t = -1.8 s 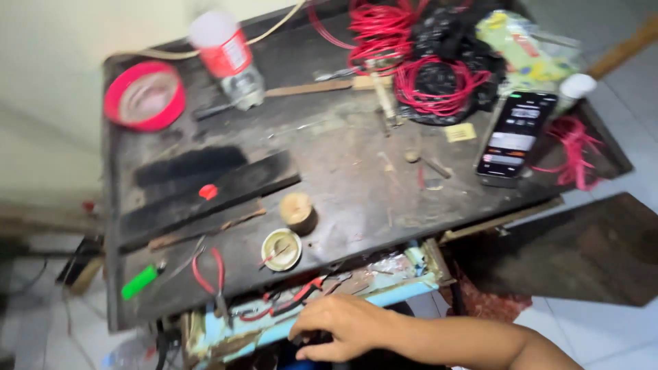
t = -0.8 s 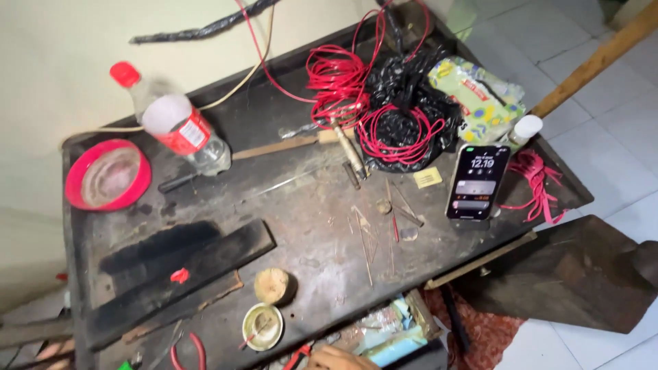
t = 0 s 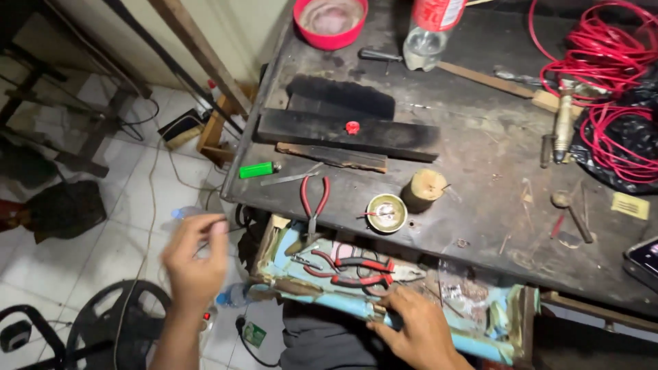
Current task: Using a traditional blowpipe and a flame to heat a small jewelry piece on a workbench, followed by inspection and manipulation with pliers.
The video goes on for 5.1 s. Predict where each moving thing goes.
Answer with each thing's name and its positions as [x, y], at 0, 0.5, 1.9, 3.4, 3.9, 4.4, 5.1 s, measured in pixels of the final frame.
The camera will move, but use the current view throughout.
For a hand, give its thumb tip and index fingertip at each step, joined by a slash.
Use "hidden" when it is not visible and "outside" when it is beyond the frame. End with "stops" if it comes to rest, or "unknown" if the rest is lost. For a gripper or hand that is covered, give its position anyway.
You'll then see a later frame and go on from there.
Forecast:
light blue wooden drawer: [391, 290] [383, 289] [384, 270] stops
metal tweezers: [293, 178] [303, 177] [340, 125] [369, 133] [386, 161] stops
ornate metal ring: [353, 127] [353, 127] [353, 127] [377, 115] [380, 143] [380, 147] [379, 139]
left hand: [217, 225]/[223, 219] [279, 185]/[288, 184] [305, 132]/[324, 138] [366, 144]/[369, 145] [386, 164]/[388, 173] [385, 164]/[389, 172] [385, 159]/[389, 167]
right hand: [368, 324]/[381, 309] [394, 339]/[390, 326] [430, 287]/[432, 288] stops

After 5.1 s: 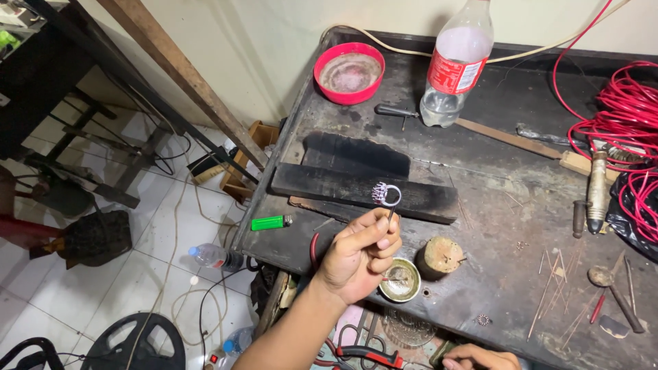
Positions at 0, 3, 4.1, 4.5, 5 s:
metal tweezers: [390, 217] hidden [356, 226] [334, 224] [329, 226]
ornate metal ring: [387, 194] hidden [380, 237] [378, 226] [360, 213]
left hand: [387, 222]/[392, 230] [346, 79]/[329, 69] [337, 241]/[332, 256] [322, 235]/[322, 236] [349, 215]/[347, 200]
right hand: [442, 356]/[449, 363] [441, 352]/[450, 359] [378, 261]/[390, 240] [378, 234]/[385, 221] [366, 219]/[364, 204]

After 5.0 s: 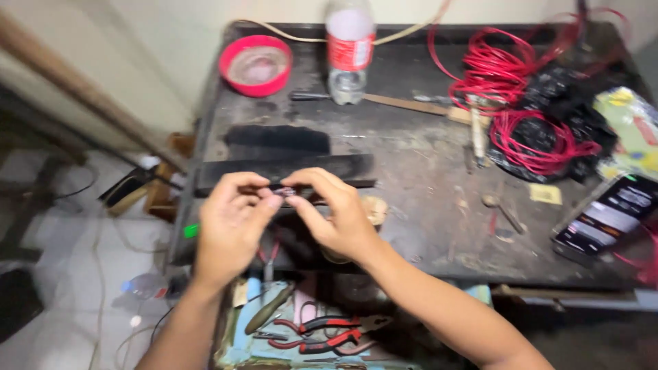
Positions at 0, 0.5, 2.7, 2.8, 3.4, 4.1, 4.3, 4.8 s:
ornate metal ring: [284, 192] hidden [392, 235] [393, 220] [411, 183] [415, 195] stops
left hand: [275, 198]/[270, 184] [128, 163]/[119, 171] unknown
right hand: [289, 196]/[284, 182] [318, 202]/[318, 177] [386, 247]/[404, 236] [386, 230]/[405, 225] [398, 197]/[446, 187] [422, 206]/[420, 191] [427, 205]/[425, 186] [424, 206]/[425, 189]

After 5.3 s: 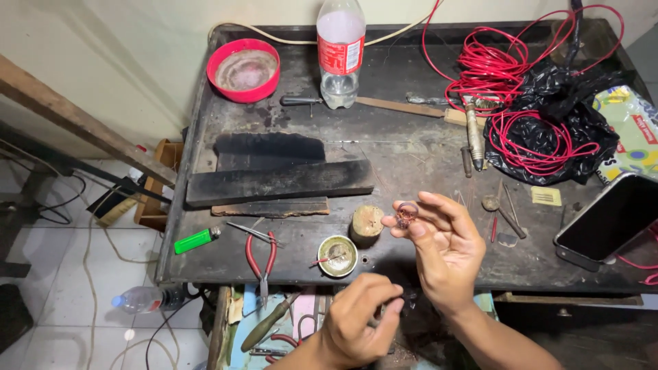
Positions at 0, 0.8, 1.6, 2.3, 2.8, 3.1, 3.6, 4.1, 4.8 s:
ornate metal ring: [406, 215] [363, 243] [352, 277] [360, 287] [408, 209] [411, 206] [406, 212] [405, 224] [390, 245]
left hand: [397, 298]/[397, 289] [335, 293]/[313, 236] [382, 337]/[414, 329] outside [328, 311]/[354, 287] [380, 282]/[384, 277] [404, 296]/[404, 289] [388, 293]/[390, 276] [382, 316]/[377, 293]
right hand: [414, 222]/[422, 199] [366, 271]/[379, 231] [362, 292]/[359, 274] [363, 300]/[358, 275] [400, 224]/[406, 199] [401, 223]/[428, 181] [399, 227]/[418, 198] [394, 237]/[411, 213] [387, 265]/[409, 228]

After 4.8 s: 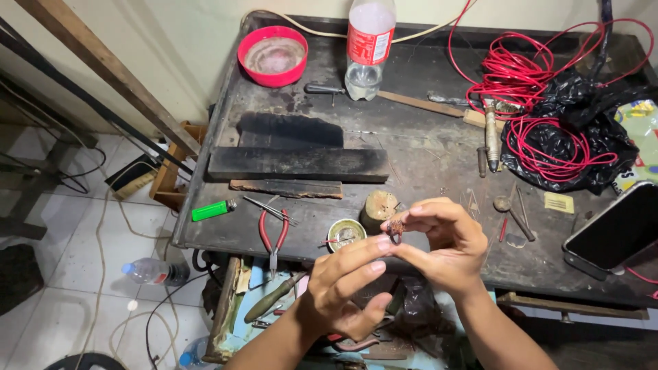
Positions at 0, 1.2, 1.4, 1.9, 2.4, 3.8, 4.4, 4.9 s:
ornate metal ring: [395, 229] [366, 259] [367, 261] [372, 265] [391, 248] [400, 200] [403, 198] [405, 196]
left hand: [382, 291]/[379, 267] [379, 325]/[397, 309] [376, 327]/[397, 309] [383, 331]/[404, 312] [362, 269]/[359, 253] [347, 240]/[343, 207] outside outside/[649, 332]
right hand: [390, 248]/[415, 214] [391, 281]/[389, 225] [393, 284]/[388, 233] [390, 285]/[382, 254] [387, 262]/[399, 238] [393, 215]/[409, 191] [394, 211]/[411, 189] [397, 209]/[414, 187]

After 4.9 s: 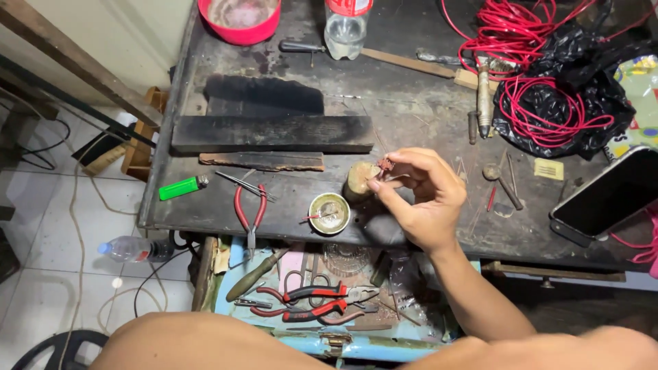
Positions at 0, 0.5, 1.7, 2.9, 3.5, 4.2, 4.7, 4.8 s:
ornate metal ring: [385, 166] [374, 177] [410, 158] [400, 173] [372, 195] [366, 203] stops
small round tin dish with red stick: [329, 213] [329, 213] [314, 174] [405, 92] stops
left hand: outside/[647, 327] [346, 186]/[349, 182] [318, 204]/[306, 161] [365, 142]/[366, 145] [370, 210]/[366, 205] [356, 207]/[361, 208] stops
right hand: [375, 180]/[394, 156] [367, 188]/[382, 166] [403, 173]/[419, 150] [393, 194]/[411, 163] [369, 213]/[381, 185] [362, 219]/[376, 192] [357, 216]/[367, 188] [358, 214]/[370, 185]

